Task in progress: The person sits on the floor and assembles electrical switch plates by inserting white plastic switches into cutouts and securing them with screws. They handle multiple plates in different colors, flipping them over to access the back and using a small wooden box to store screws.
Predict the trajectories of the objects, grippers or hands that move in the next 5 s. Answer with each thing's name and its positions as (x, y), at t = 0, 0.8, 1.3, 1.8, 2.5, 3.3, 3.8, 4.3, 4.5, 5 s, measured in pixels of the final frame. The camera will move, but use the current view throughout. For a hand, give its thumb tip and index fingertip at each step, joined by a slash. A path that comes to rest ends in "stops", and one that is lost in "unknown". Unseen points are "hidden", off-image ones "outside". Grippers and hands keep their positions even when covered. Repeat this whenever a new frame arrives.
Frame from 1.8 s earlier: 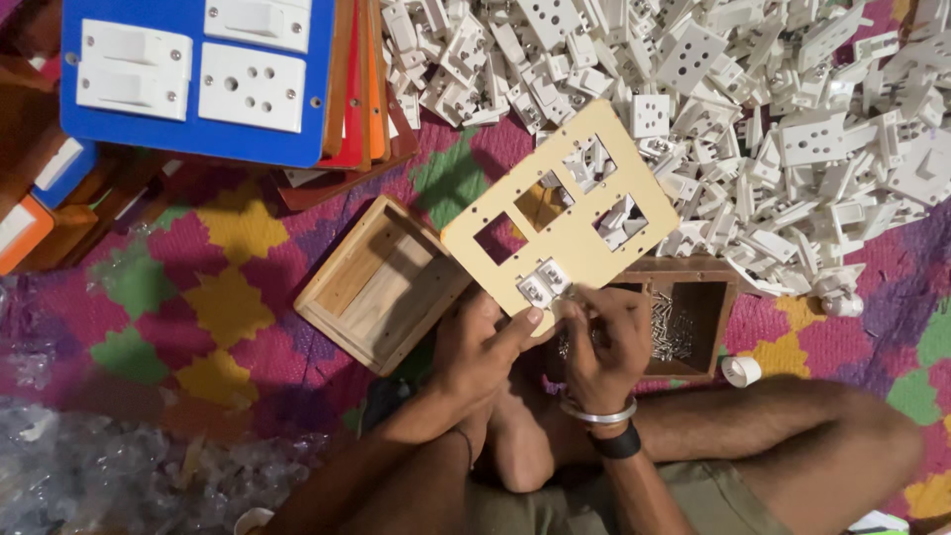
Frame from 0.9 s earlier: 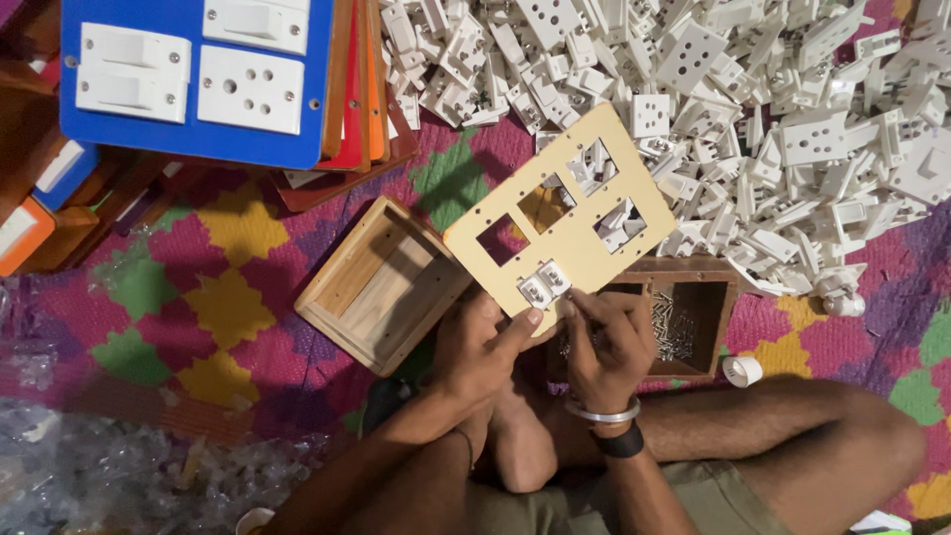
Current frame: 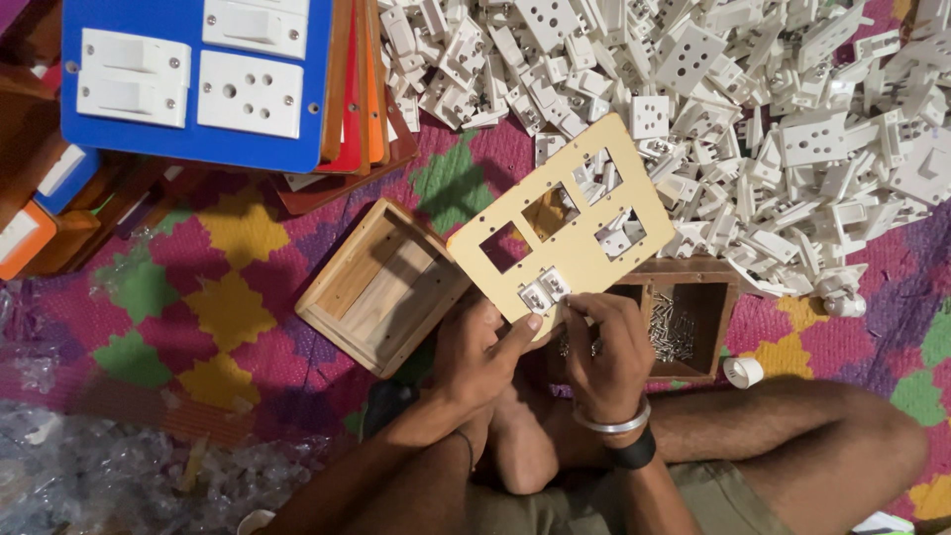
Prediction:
light blue switch plate with cream back: (560, 226) (540, 217) (551, 224) (559, 227) (548, 223) (553, 219) (553, 218) stops
left hand: (535, 319)/(537, 304) (528, 306)/(533, 285) (531, 313)/(534, 297) (537, 320)/(537, 311) (530, 313)/(532, 299) (535, 307)/(544, 281) (534, 315)/(539, 286) (537, 312)/(539, 295) (540, 315)/(532, 313) (537, 314)/(532, 301)
right hand: (572, 308)/(579, 297) (566, 346)/(562, 336) (581, 327)/(585, 319) (582, 308)/(574, 303) (566, 319)/(572, 321) (580, 369)/(563, 345) (578, 346)/(577, 345) (569, 321)/(560, 318) (565, 312)/(557, 311) (557, 315)/(554, 313)

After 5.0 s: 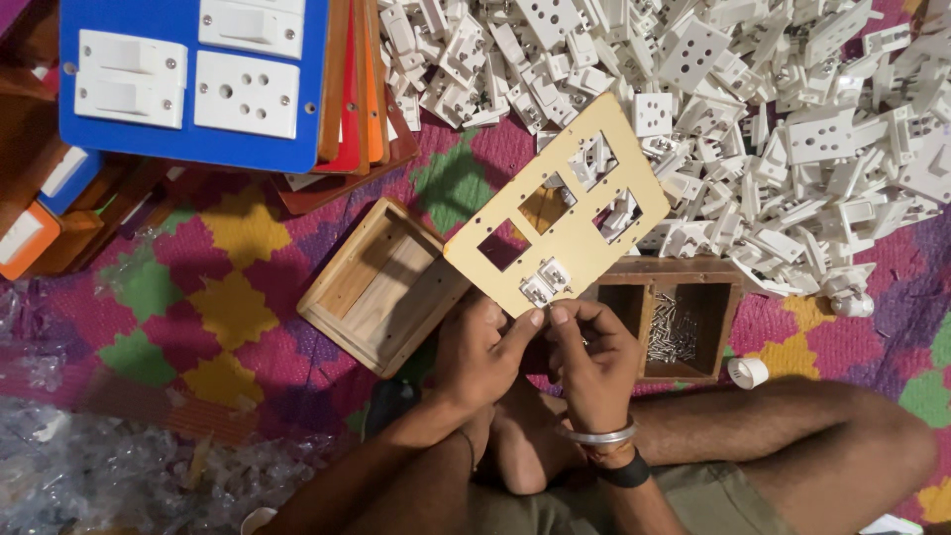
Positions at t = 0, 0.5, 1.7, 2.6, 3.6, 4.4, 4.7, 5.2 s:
light blue switch plate with cream back: (557, 210) (554, 210) (544, 212) (571, 224) (612, 251) (615, 253) (619, 255) (574, 229)
left hand: (539, 313)/(534, 300) (536, 313)/(536, 298) (529, 312)/(534, 287) (546, 321)/(557, 305) (556, 335)/(545, 325) (539, 342)/(540, 314) (544, 344)/(542, 323) (540, 320)/(524, 299)
right hand: (559, 314)/(556, 312) (557, 312)/(554, 307) (541, 355)/(543, 328) (588, 342)/(588, 322) (601, 311)/(602, 301) (582, 302)/(596, 305) (591, 299)/(606, 298) (586, 337)/(600, 326)

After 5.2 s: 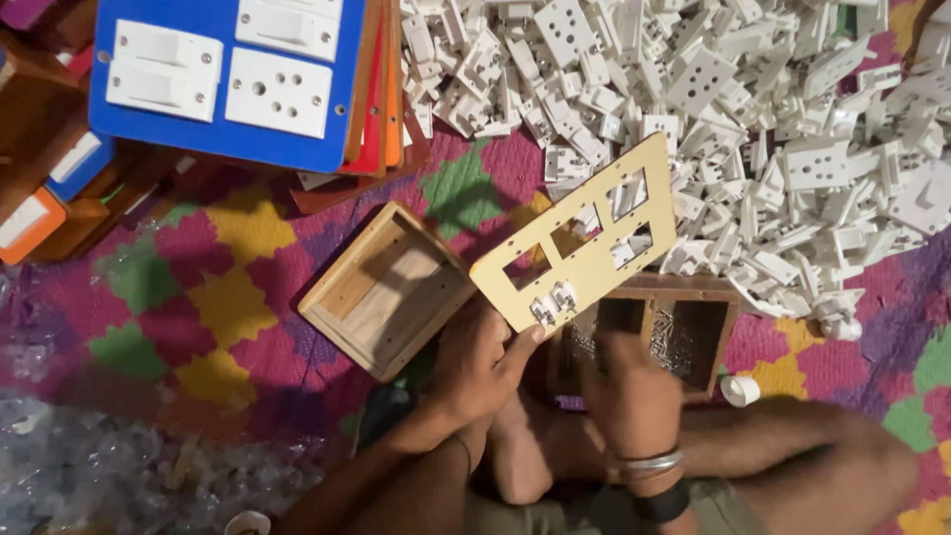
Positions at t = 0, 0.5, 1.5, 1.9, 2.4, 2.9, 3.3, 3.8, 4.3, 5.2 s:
light blue switch plate with cream back: (576, 242) (602, 255) (611, 256) (624, 262) (618, 254) (601, 254) (611, 254) (634, 262) (641, 263) (631, 261)
left hand: (539, 330)/(525, 309) (544, 339)/(524, 315) (531, 343)/(528, 311) (534, 345)/(536, 303) (548, 336)/(540, 303) (550, 344)/(537, 318) (556, 340)/(531, 330) (547, 349)/(530, 327) (549, 346)/(543, 302) (537, 342)/(546, 297)
right hand: (583, 349)/(597, 338) (586, 348)/(591, 337) (564, 321)/(574, 309) (590, 304)/(599, 305) (626, 335)/(628, 317) (580, 370)/(575, 343) (583, 365)/(581, 354) (588, 345)/(596, 325) (583, 334)/(586, 318) (577, 322)/(592, 317)

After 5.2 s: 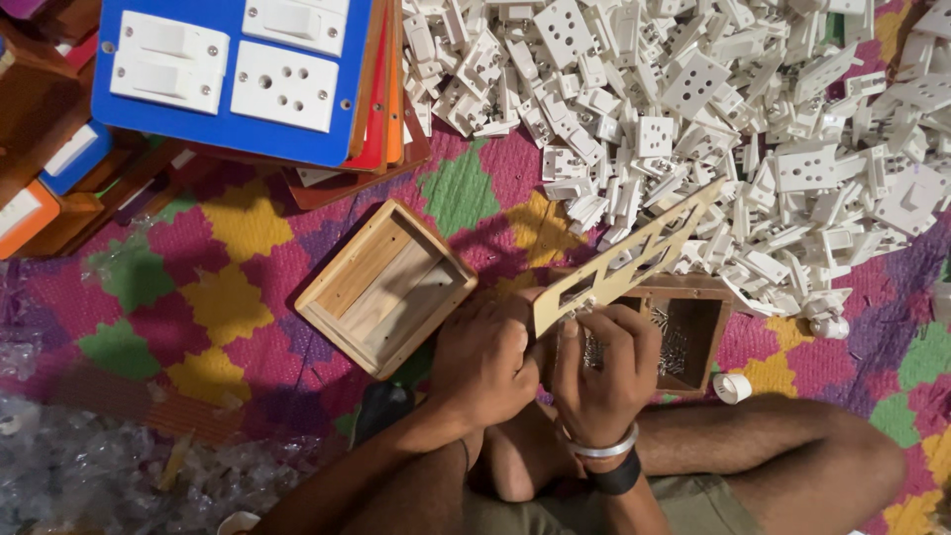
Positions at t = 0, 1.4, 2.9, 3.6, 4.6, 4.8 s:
light blue switch plate with cream back: (627, 260) (637, 271) (543, 349) (551, 346) (575, 387) (567, 385)
white plastic switch: hidden hidden hidden (521, 202) (511, 186) (553, 207)
left hand: (534, 340)/(543, 295) (545, 348)/(553, 306) (467, 288)/(522, 286) (480, 293)/(530, 288) (498, 309)/(546, 313) (496, 317)/(545, 318)
right hand: (574, 320)/(588, 315) (595, 314)/(623, 317) (688, 204)/(700, 172) (667, 275)/(676, 266) (566, 204)/(566, 181) (498, 199)/(481, 155)

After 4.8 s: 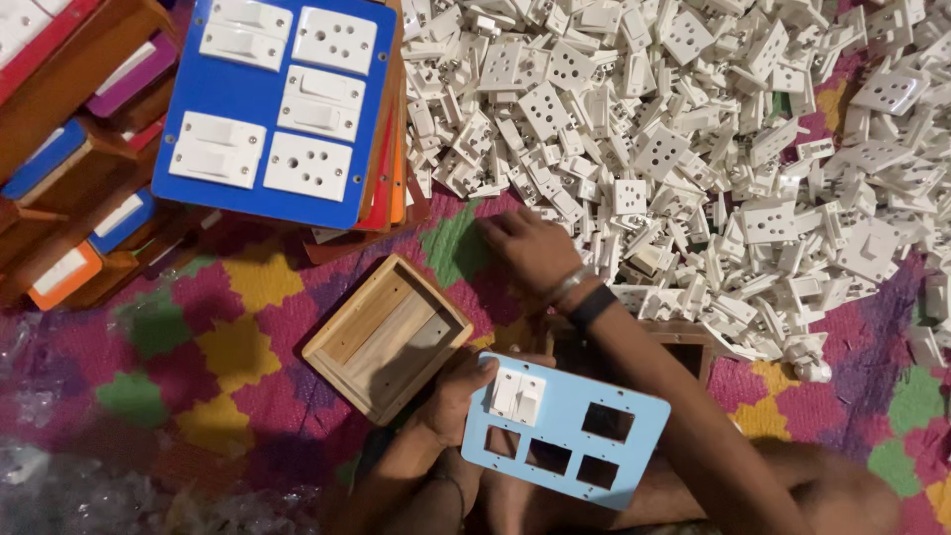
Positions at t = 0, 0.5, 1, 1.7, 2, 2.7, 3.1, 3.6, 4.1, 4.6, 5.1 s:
light blue switch plate with cream back: (563, 429) (556, 397) (557, 389) (567, 380) (567, 381) (567, 384) (558, 382) (537, 358) (553, 372) stops
white plastic switch: (543, 258) (672, 320) (594, 361) (607, 346) (593, 353) (599, 359) (588, 357) (549, 325) (580, 343) stops
white plastic switch: hidden hidden hidden hidden hidden (642, 255) (612, 353) (572, 319) (604, 340) stops
left hand: (493, 363)/(540, 363) (482, 338)/(531, 334) (482, 332)/(533, 328) (494, 331)/(543, 323) (496, 329)/(540, 331) (501, 334)/(544, 326) (485, 331)/(533, 324) (440, 315)/(490, 301) (473, 321)/(527, 321) (478, 322)/(526, 315) (479, 320)/(527, 312)
right hand: (493, 250)/(477, 211) (661, 337)/(686, 298) (601, 372)/(612, 361) (595, 363)/(619, 348) (595, 364)/(602, 347) (633, 279)/(655, 257) (610, 367)/(629, 361) (641, 410)/(650, 378) (659, 399)/(668, 387) (630, 388)/(628, 370) (614, 383)/(619, 369)

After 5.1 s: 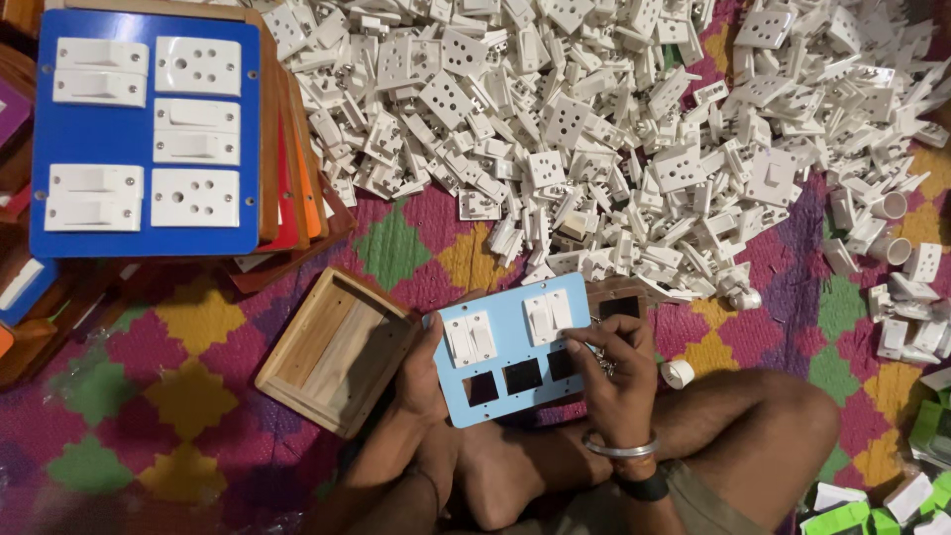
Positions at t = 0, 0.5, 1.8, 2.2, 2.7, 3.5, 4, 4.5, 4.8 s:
light blue switch plate with cream back: (514, 348) (510, 354) (510, 349) (513, 353) (516, 353) (519, 356) (521, 355) (522, 359) (496, 331)
white plastic switch: (536, 320) (531, 324) (532, 317) (537, 322) (542, 324) (546, 327) (546, 328) (547, 333) (506, 294)
white plastic switch: (559, 314) (554, 318) (554, 312) (559, 318) (562, 320) (566, 322) (567, 323) (566, 330) (526, 286)
left hand: (435, 314)/(482, 297) (424, 316)/(480, 302) (440, 304)/(489, 300) (443, 314)/(489, 299) (447, 314)/(493, 300) (448, 313)/(494, 301) (449, 314)/(493, 300) (447, 320)/(494, 309) (404, 312)/(450, 289)
right hand: (573, 347)/(576, 334) (558, 343)/(572, 316) (620, 338)/(615, 314) (590, 308)/(594, 296) (577, 315)/(576, 305) (585, 305)/(585, 294) (578, 317)/(579, 306) (568, 311)/(584, 292) (596, 320)/(605, 306)

